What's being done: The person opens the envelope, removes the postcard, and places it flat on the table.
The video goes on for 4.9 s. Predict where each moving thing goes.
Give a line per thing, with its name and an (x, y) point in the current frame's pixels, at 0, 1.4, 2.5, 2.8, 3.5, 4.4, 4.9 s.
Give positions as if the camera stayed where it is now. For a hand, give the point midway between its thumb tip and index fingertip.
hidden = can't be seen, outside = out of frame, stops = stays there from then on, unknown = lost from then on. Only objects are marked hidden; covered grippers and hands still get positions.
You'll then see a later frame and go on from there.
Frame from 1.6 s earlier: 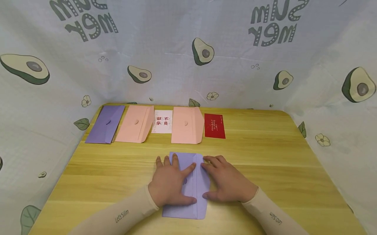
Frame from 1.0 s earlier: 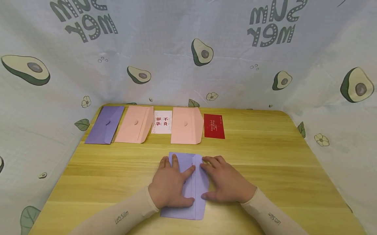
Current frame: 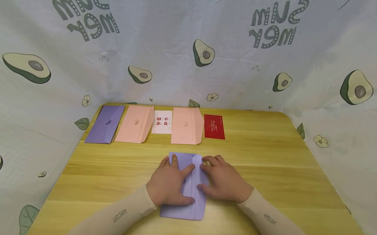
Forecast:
red postcard with 100% print: hidden hidden (194, 182) (193, 182) (195, 180) (198, 179) (204, 180)

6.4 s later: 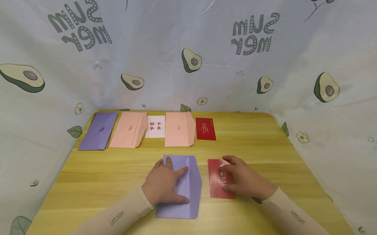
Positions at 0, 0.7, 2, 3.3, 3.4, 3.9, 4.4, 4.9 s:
purple envelope: (178, 186) (180, 187) (204, 187) (238, 139) (237, 136) (236, 131) stops
red postcard with 100% print: (221, 178) (222, 180) (237, 176) (267, 140) (266, 138) (264, 133) (264, 133) (262, 135)
left hand: (194, 185) (196, 180) (213, 214) (250, 157) (249, 154) (248, 149) (241, 158) (201, 176)
right hand: (228, 181) (227, 181) (238, 191) (274, 151) (272, 150) (269, 146) (269, 148) (233, 169)

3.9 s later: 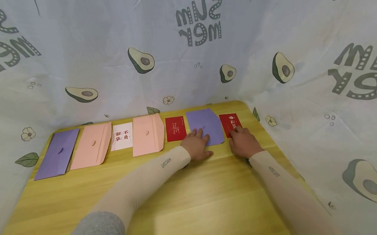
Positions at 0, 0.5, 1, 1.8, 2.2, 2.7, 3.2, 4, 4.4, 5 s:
purple envelope: (58, 153) (58, 153) (58, 153) (60, 146) (62, 147) (62, 148) (61, 149) (98, 180) (124, 194) (128, 199)
left hand: (217, 144) (210, 155) (168, 182) (66, 152) (68, 148) (66, 150) (58, 146) (100, 174) (130, 192) (135, 196)
right hand: (239, 137) (238, 140) (202, 169) (178, 183) stops

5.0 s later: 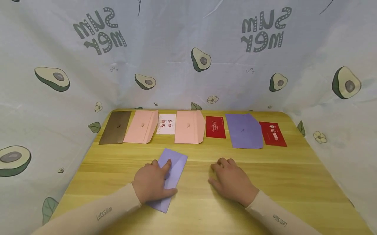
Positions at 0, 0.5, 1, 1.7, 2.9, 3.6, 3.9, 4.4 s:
left hand: (179, 177) (180, 179) (174, 182) stops
right hand: (219, 175) (218, 175) (218, 175) (189, 173) (172, 177) (174, 178) stops

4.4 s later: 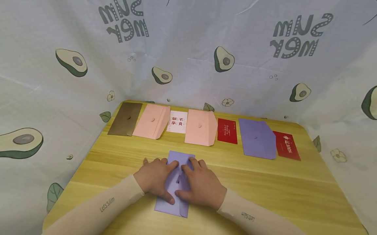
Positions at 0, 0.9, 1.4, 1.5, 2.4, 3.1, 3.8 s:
purple envelope: (176, 183) (177, 183) (180, 184) (180, 184) (182, 185) stops
left hand: (182, 185) (183, 184) (183, 185) (183, 185) (194, 177) (205, 182) (201, 183)
right hand: (186, 180) (197, 181) (205, 186) (206, 186) (207, 188) stops

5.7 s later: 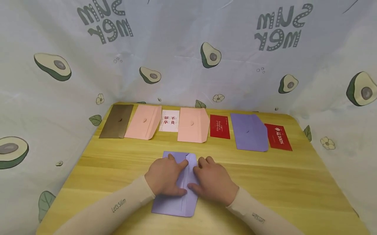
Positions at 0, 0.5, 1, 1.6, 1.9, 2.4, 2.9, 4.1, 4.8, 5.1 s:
red postcard with white Chinese characters: hidden hidden hidden hidden hidden hidden (184, 187) (187, 184) (191, 182) (192, 182)
right hand: (200, 181) (198, 179) (196, 178) (196, 179) (196, 177) (193, 174) (197, 178) (199, 172) (206, 174) (205, 174)

